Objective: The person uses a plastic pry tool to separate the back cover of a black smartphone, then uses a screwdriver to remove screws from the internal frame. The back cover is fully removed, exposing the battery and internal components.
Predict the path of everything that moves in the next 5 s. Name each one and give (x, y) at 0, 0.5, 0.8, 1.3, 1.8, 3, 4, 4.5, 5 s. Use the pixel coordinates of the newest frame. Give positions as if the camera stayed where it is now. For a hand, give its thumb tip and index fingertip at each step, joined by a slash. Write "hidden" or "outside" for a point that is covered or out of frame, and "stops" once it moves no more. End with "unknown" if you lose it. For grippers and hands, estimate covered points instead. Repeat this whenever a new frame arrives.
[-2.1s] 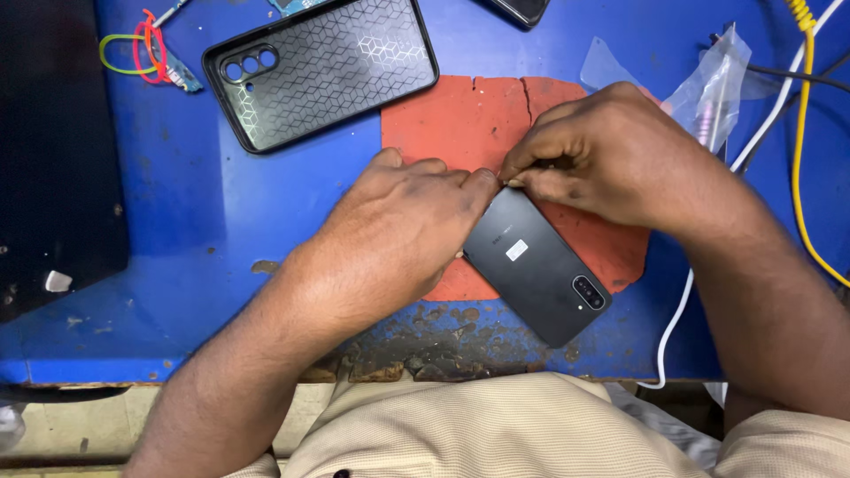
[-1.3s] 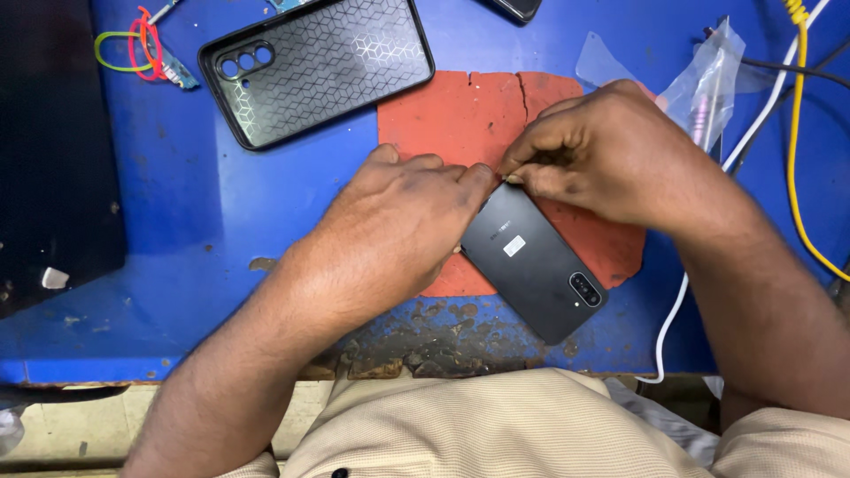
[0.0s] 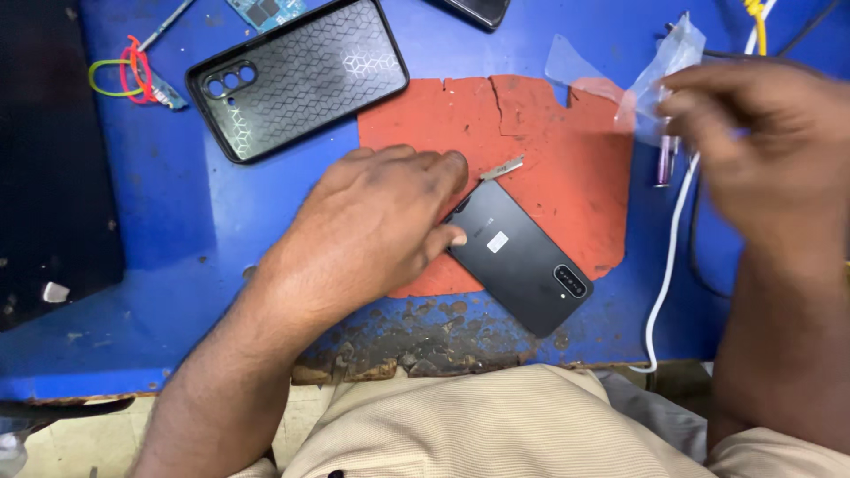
black smartphone: (515, 256) (525, 276) (525, 276) (525, 276) (525, 276) (515, 275) (521, 273) stops
clear plastic pry sheet: (584, 74) (584, 74) (584, 74) (584, 74) hidden (609, 197) hidden hidden hidden
crumpled clear plastic film: (668, 66) (668, 66) (718, 56) (790, 40) (778, 36) (740, 38) stops
left hand: (460, 241)/(442, 195) (454, 155)/(451, 123) (460, 154)/(453, 123) (463, 156)/(461, 122) (465, 158)/(460, 125) (481, 184)/(472, 170) (496, 191)/(481, 176) (496, 191)/(484, 176) (486, 182)/(480, 171)
right hand: (678, 89)/(669, 88) (686, 75)/(677, 56) (572, 81)/(589, 35) outside (612, 111)/(633, 65) (598, 153)/(597, 146) unknown

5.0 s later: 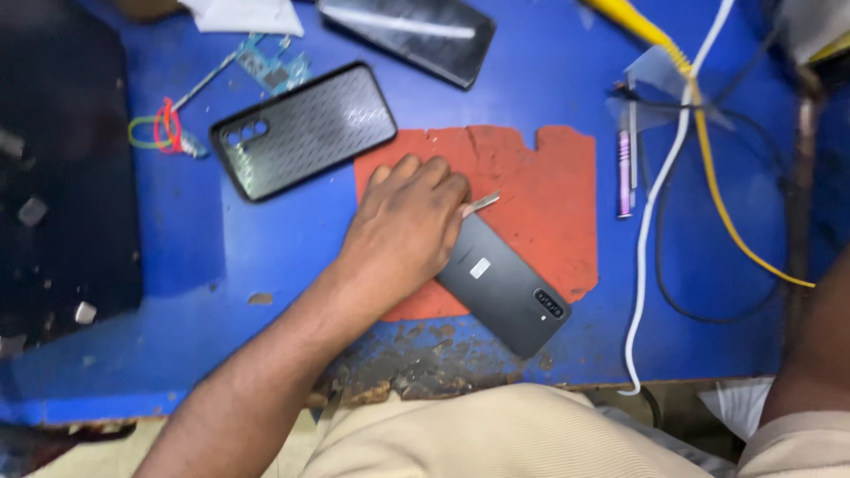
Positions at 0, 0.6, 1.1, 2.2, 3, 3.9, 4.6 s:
small metal razor blade: (482, 203) (482, 203) (466, 206) (464, 219) stops
clear plastic pry sheet: hidden (537, 211) hidden hidden hidden (518, 225) (523, 227)
left hand: (463, 211)/(457, 202) (451, 205)/(445, 198) (441, 236)/(424, 210) (439, 289)/(431, 227) stops
right hand: (757, 28)/(749, 4) (518, 184)/(512, 175) (471, 209)/(461, 192) (480, 221)/(464, 206) (477, 220)/(462, 209) (482, 213)/(465, 207) (486, 217)/(473, 209)

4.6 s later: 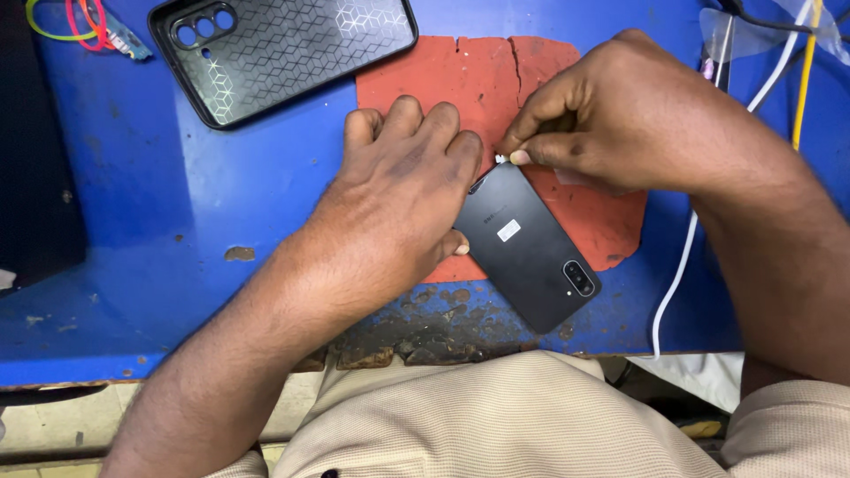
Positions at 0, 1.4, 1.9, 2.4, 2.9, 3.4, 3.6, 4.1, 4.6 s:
small metal razor blade: (503, 158) (505, 159) (574, 73) (586, 75) stops
clear plastic pry sheet: (578, 178) (574, 176) (602, 168) (561, 164) (584, 170) (604, 178) (580, 161) (568, 187) (521, 171)
left hand: (460, 245)/(463, 163) (461, 243)/(467, 164) (458, 247)/(467, 167) (447, 264)/(516, 158) (455, 257)/(498, 150) (457, 256)/(493, 162) (456, 247)/(486, 162) (462, 247)/(482, 160) (456, 247)/(477, 161)
right hand: (529, 158)/(513, 145) (530, 154)/(510, 143) (604, 61)/(580, 57) (578, 190)/(586, 140) (588, 194)/(602, 143) (589, 155)/(582, 128) (568, 157)/(563, 145) (544, 161)/(535, 138) (531, 176)/(527, 154)

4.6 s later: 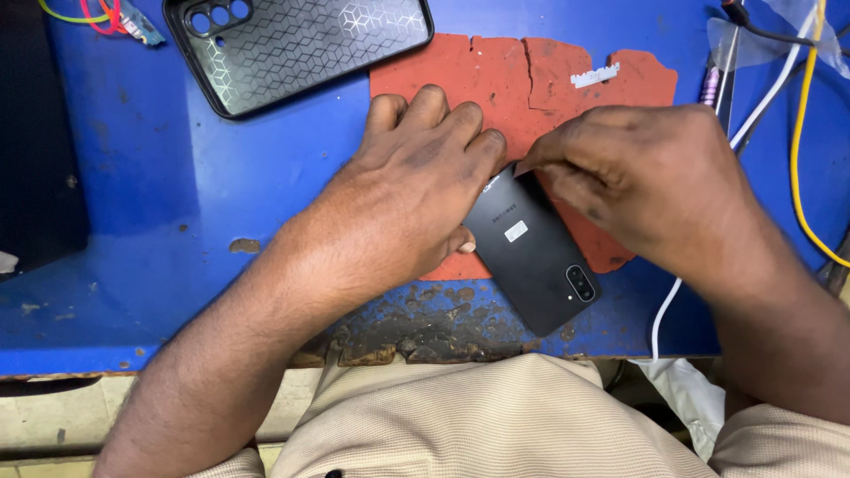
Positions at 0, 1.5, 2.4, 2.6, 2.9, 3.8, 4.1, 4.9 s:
black smartphone: (529, 248) (538, 243) (542, 251) (545, 257) (534, 274) (503, 322) (510, 324) (501, 334)
clear plastic pry sheet: (534, 170) (523, 151) (520, 156) (522, 155) (609, 196) (605, 294) (607, 280) (603, 282)
black patterned phone case: (299, 40) (299, 40) (299, 40) (299, 40) (337, 26) (310, 41) stops
left hand: (465, 243)/(491, 158) (474, 235)/(503, 146) (475, 243)/(493, 150) (476, 244)/(496, 157) (487, 217)/(495, 146) (509, 262)/(492, 248) (494, 238)/(518, 266) (492, 245)/(517, 274)
right hand: (543, 175)/(540, 153) (537, 158)/(525, 136) (532, 171)/(523, 155) (535, 170)/(529, 157) (550, 182)/(552, 169) (567, 259)/(558, 246) (588, 277)/(579, 268) (562, 282)/(570, 274)

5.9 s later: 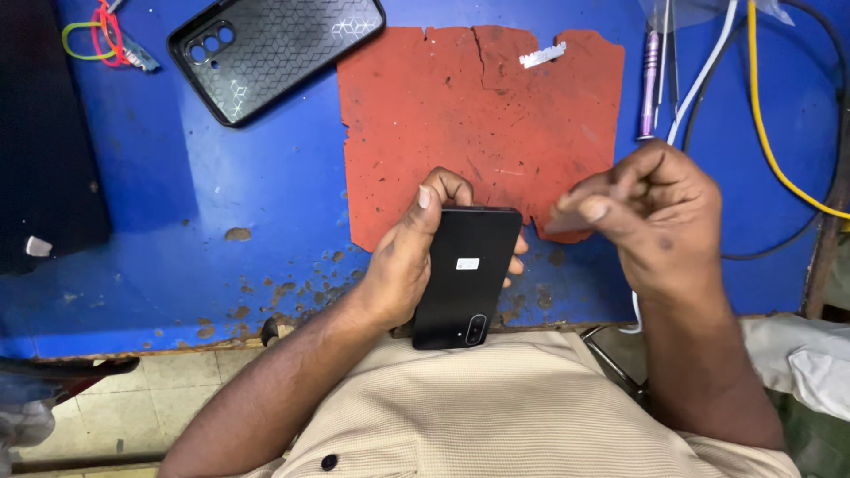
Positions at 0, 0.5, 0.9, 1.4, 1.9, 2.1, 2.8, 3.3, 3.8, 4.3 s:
black smartphone: (465, 278) (464, 273) (471, 283) (465, 271) (464, 272) (465, 271) (467, 284) (467, 290) (464, 296) (460, 291)
clear plastic pry sheet: (584, 212) (598, 189) (584, 183) (590, 221) (588, 251) (582, 258) (572, 212) (581, 215) (560, 231) (571, 207)
left hand: (420, 186)/(468, 212) (405, 179)/(482, 196) (420, 194)/(525, 209) (415, 187)/(511, 192) (417, 187)/(511, 194) (417, 188)/(510, 195) (425, 196)/(511, 205) (439, 201)/(502, 217) (446, 198)/(500, 223) (439, 194)/(493, 209)
right hand: (592, 195)/(618, 200) (662, 138)/(625, 145) (646, 138)/(609, 152) (551, 212)/(565, 198) (534, 211)/(551, 205) (528, 217)/(547, 209) (544, 219)/(543, 200) (534, 225)/(531, 218) (521, 232)/(523, 234) (533, 227)/(525, 220)

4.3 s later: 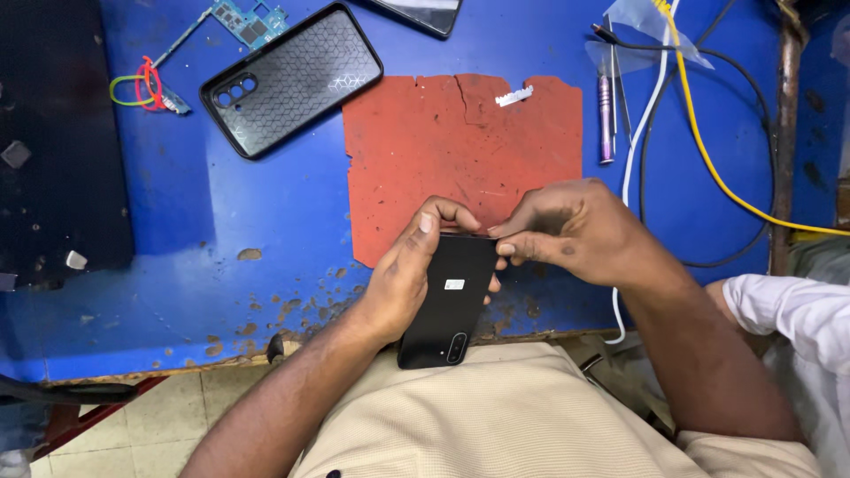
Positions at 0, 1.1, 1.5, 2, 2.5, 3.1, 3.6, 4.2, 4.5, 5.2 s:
clear plastic pry sheet: (538, 224) (543, 240) (533, 232) (533, 244) (523, 244) (523, 239) (542, 253) (537, 236) (530, 233) (524, 228)
left hand: (425, 214)/(472, 229) (422, 225)/(471, 243) (431, 230)/(472, 256) (429, 229)/(468, 249) (417, 228)/(458, 236) (415, 228)/(472, 238) (415, 230)/(478, 247) (410, 231)/(473, 231) (423, 237)/(480, 238) (424, 235)/(470, 236)
right hand: (508, 244)/(500, 239) (504, 249)/(500, 242) (489, 253)/(491, 246) (483, 254)/(488, 248) (495, 257)/(491, 247) (494, 250)/(488, 247) (496, 262)/(503, 276) (505, 253)/(501, 238) (491, 256)/(492, 253) (481, 243)/(476, 242)

